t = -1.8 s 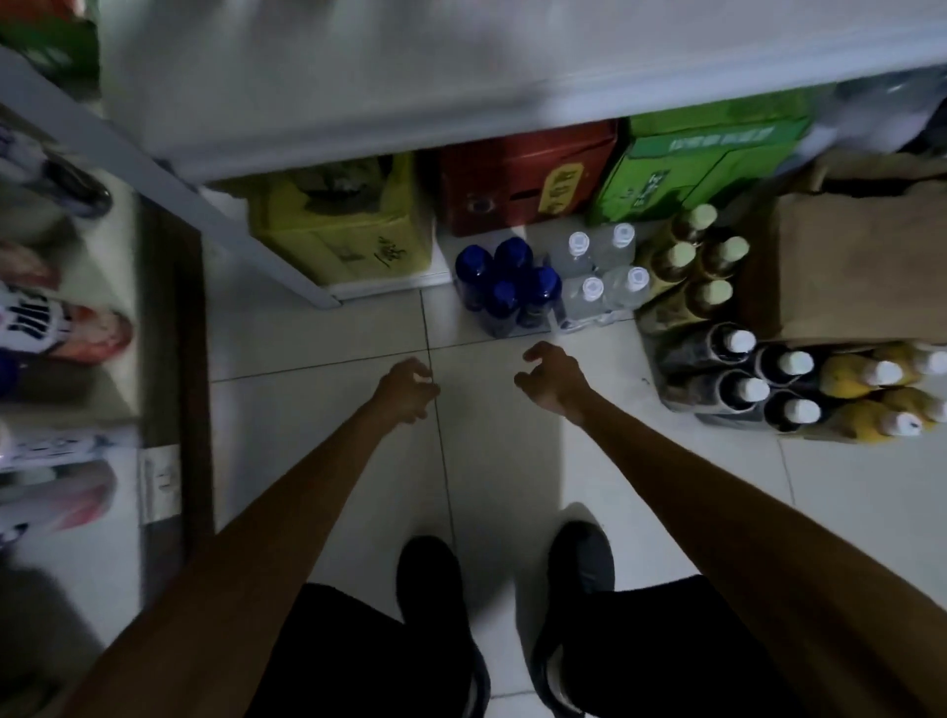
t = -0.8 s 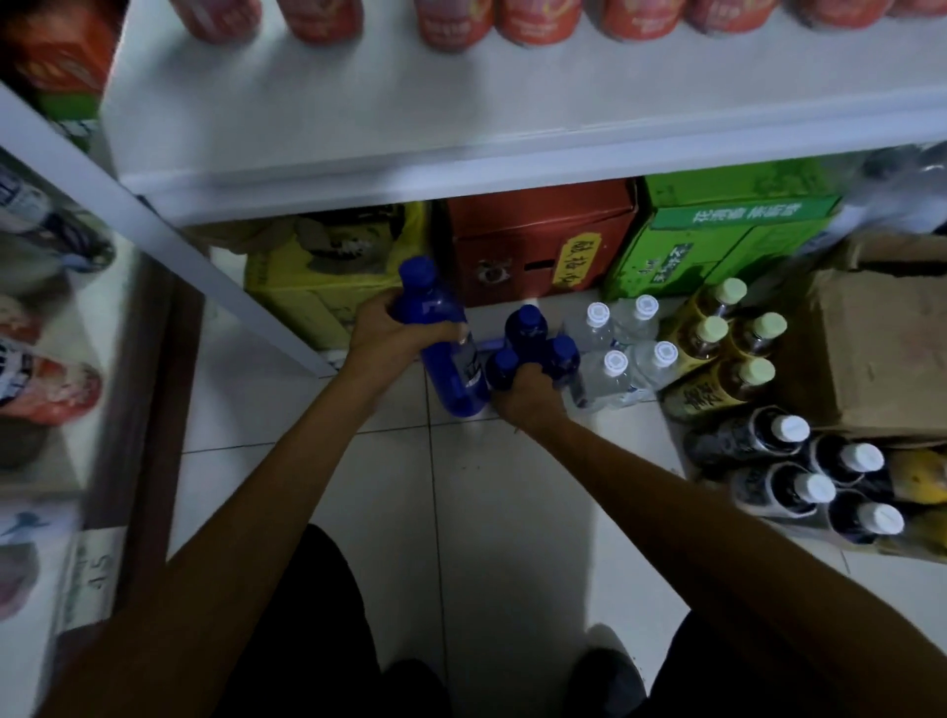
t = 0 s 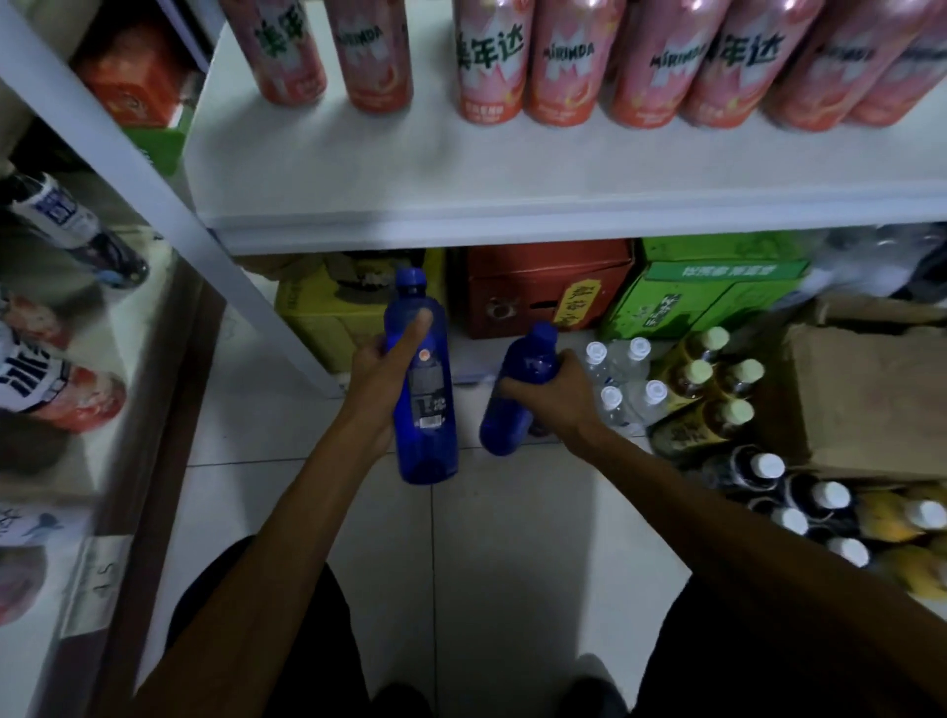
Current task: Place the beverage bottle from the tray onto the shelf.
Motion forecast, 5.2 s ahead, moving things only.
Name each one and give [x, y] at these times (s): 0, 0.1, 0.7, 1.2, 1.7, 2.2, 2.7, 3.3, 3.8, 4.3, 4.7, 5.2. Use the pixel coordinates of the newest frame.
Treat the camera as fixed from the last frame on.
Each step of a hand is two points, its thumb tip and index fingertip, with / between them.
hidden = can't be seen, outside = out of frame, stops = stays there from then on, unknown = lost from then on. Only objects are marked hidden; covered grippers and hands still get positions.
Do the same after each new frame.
blue plastic bottle: [420, 382] [431, 392] [474, 382] [511, 387] [578, 460] hidden hidden hidden hidden hidden hidden hidden
blue plastic bottle: [518, 389] [533, 383] [560, 360] [572, 371] [621, 420] hidden hidden hidden hidden hidden hidden hidden
left hand: [432, 319]/[434, 328] [432, 328]/[443, 334] [475, 324]/[491, 338] [497, 325]/[504, 326] [539, 390]/[560, 412] [683, 298]/[745, 432] unknown
right hand: [499, 386]/[534, 362] [523, 367]/[545, 349] [544, 313]/[530, 336] [553, 327]/[536, 346] [607, 363]/[577, 389] outside unknown

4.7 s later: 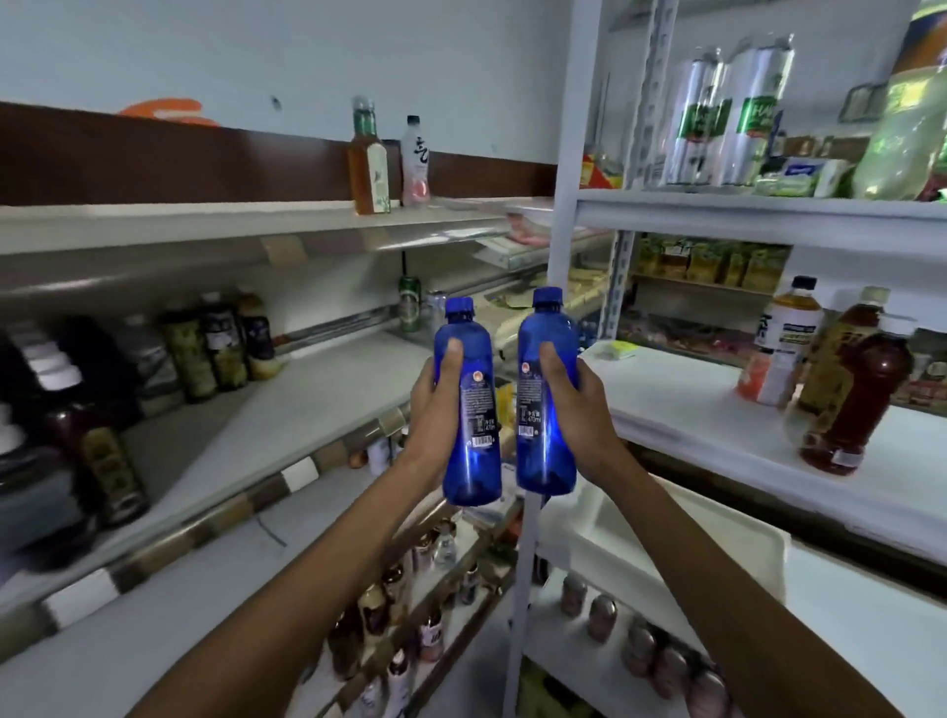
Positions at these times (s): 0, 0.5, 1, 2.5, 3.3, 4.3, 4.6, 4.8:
blue plastic bottle: [466, 404] [311, 406] [259, 421] [179, 393] [149, 385] [107, 361] stops
blue plastic bottle: [546, 395] [384, 379] [322, 384] [273, 349] [241, 354] [206, 377] [178, 396] [160, 399]
left hand: [460, 345]/[477, 360] [305, 344]/[326, 360] [232, 366]/[239, 377] [199, 397]/[154, 386] [163, 425]/[140, 425] [196, 448]/[190, 442] [230, 462]/[212, 464] [242, 468]/[214, 466]
right hand: [543, 347]/[527, 364] [374, 338]/[369, 363] [300, 344]/[296, 373] [254, 361]/[262, 333] [223, 365]/[233, 342] [187, 396]/[206, 363] [162, 419]/[178, 383] [140, 417]/[161, 383]

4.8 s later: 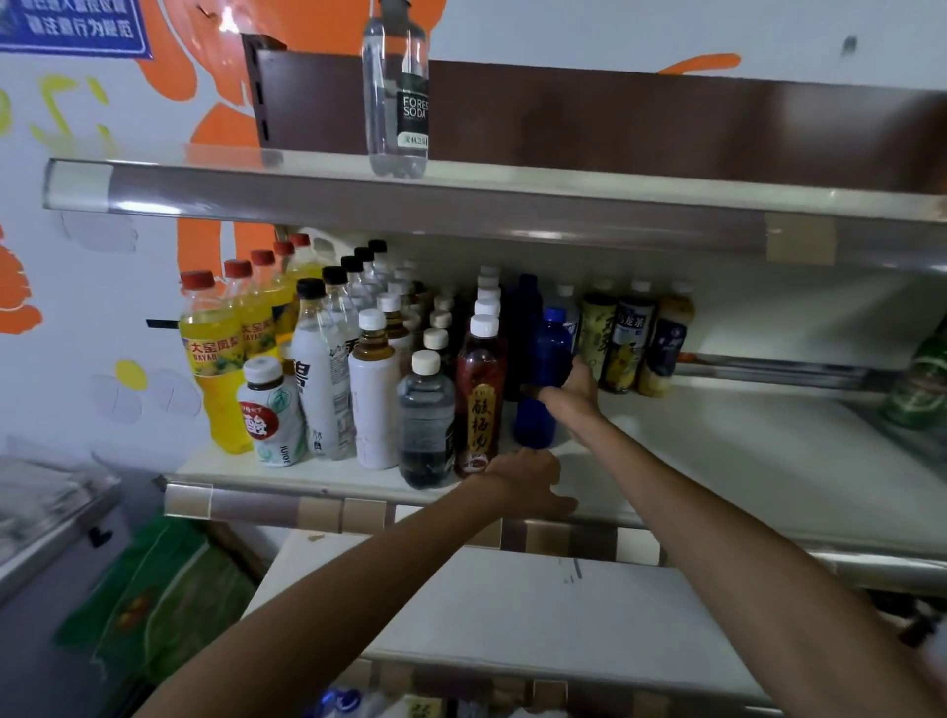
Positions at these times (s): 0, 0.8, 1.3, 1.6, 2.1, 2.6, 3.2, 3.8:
blue plastic bottle: [543, 379] [533, 382] [525, 365] stops
left hand: [578, 500]/[555, 473] [526, 528]/[547, 479] [524, 524]/[548, 480] [525, 525]/[547, 480] [527, 526]/[550, 480] [525, 523]/[548, 484] [530, 521]/[546, 485] [552, 689]/[560, 640]
right hand: [521, 388]/[552, 361] [527, 444]/[546, 404] [526, 402]/[548, 379] [529, 379]/[544, 374] [535, 418]/[546, 375] [551, 438]/[561, 412] [603, 480]/[606, 460] outside/[662, 665]

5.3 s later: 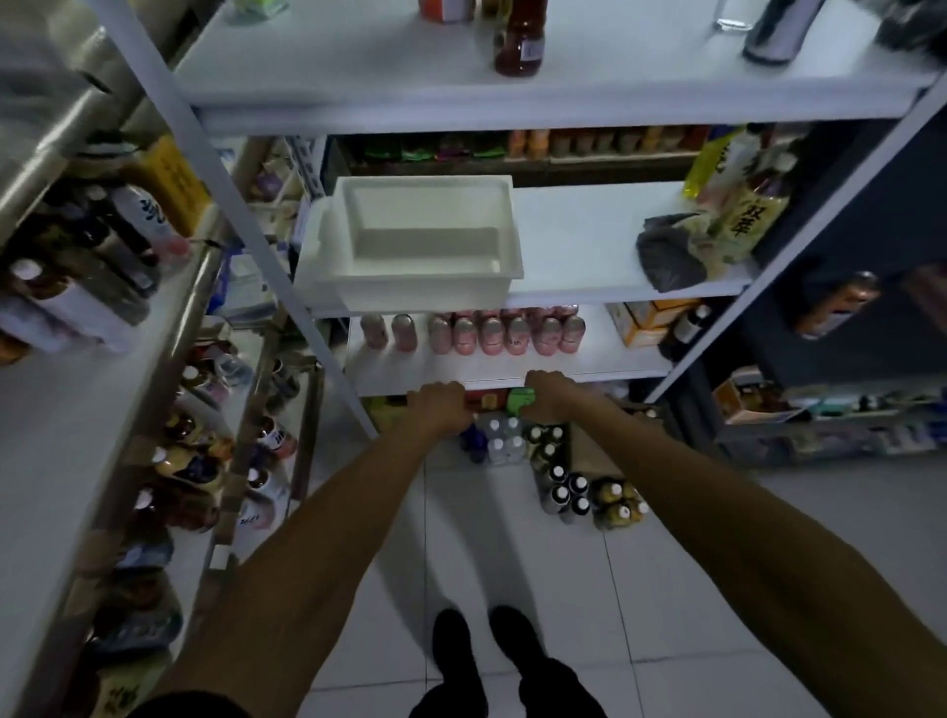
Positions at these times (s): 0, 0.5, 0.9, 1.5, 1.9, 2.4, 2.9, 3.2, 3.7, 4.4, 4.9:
blue plastic bottle: [468, 435] [468, 435] [468, 435] [468, 435] [468, 435] [467, 431] [464, 434] [452, 437] [431, 432] [444, 429] [444, 432]
blue plastic bottle: [478, 446] [478, 446] [478, 446] [478, 446] [478, 446] [478, 446] [478, 446] [478, 446] [476, 446] [474, 421] [477, 431]
left hand: [466, 413]/[457, 403] [451, 426]/[441, 415] [451, 434]/[438, 432] [441, 464]/[434, 456] [450, 460]/[443, 454] [471, 443]/[460, 420] [468, 443]/[459, 428] [456, 446]/[449, 431] [439, 434]/[426, 419] [445, 417]/[446, 411] [455, 428]/[449, 416]
right hand: [519, 412]/[532, 387] [518, 420]/[522, 408] [511, 425]/[517, 413] [478, 458]/[487, 447] [480, 459]/[485, 452] [487, 462]/[494, 463] [489, 466]/[495, 457] [480, 454]/[487, 437] [472, 453]/[480, 437] [469, 410]/[473, 402] [461, 417]/[465, 414]

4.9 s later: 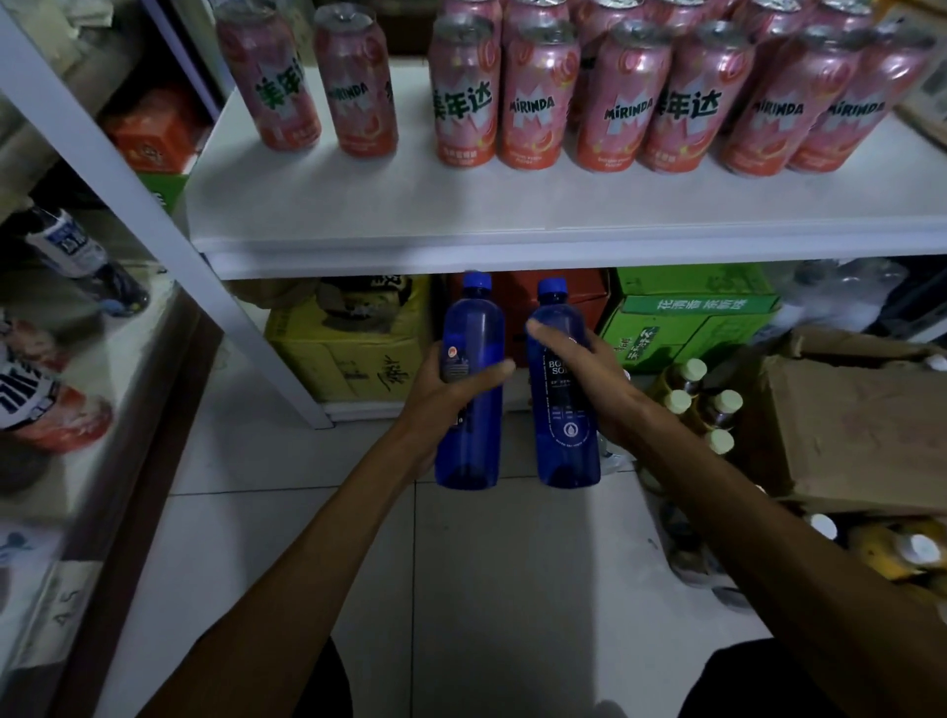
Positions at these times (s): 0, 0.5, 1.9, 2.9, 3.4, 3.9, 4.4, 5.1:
blue plastic bottle: [471, 385] [518, 445] hidden hidden hidden hidden hidden hidden
blue plastic bottle: [562, 388] [614, 480] hidden hidden hidden hidden hidden hidden
left hand: [510, 366]/[485, 341] [545, 510]/[505, 427] unknown
right hand: [524, 336]/[531, 335] [569, 460]/[596, 404] unknown

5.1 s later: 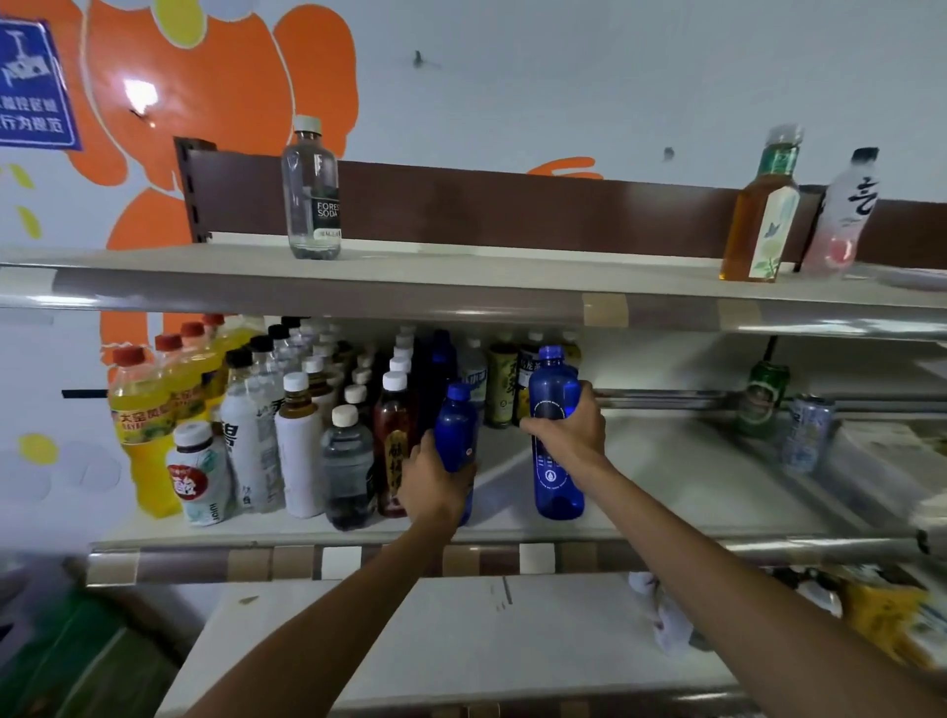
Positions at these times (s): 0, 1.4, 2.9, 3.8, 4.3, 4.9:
blue plastic bottle: [454, 452] [441, 419] [440, 372] stops
blue plastic bottle: [556, 435] [548, 434] [438, 440] stops
left hand: [476, 463]/[448, 443] [444, 474]/[446, 464] [431, 505]/[427, 521] stops
right hand: [518, 425]/[555, 389] [518, 432]/[542, 391] [428, 492]/[449, 447] [418, 498]/[439, 456] [427, 502]/[445, 455] [480, 503]/[475, 469]

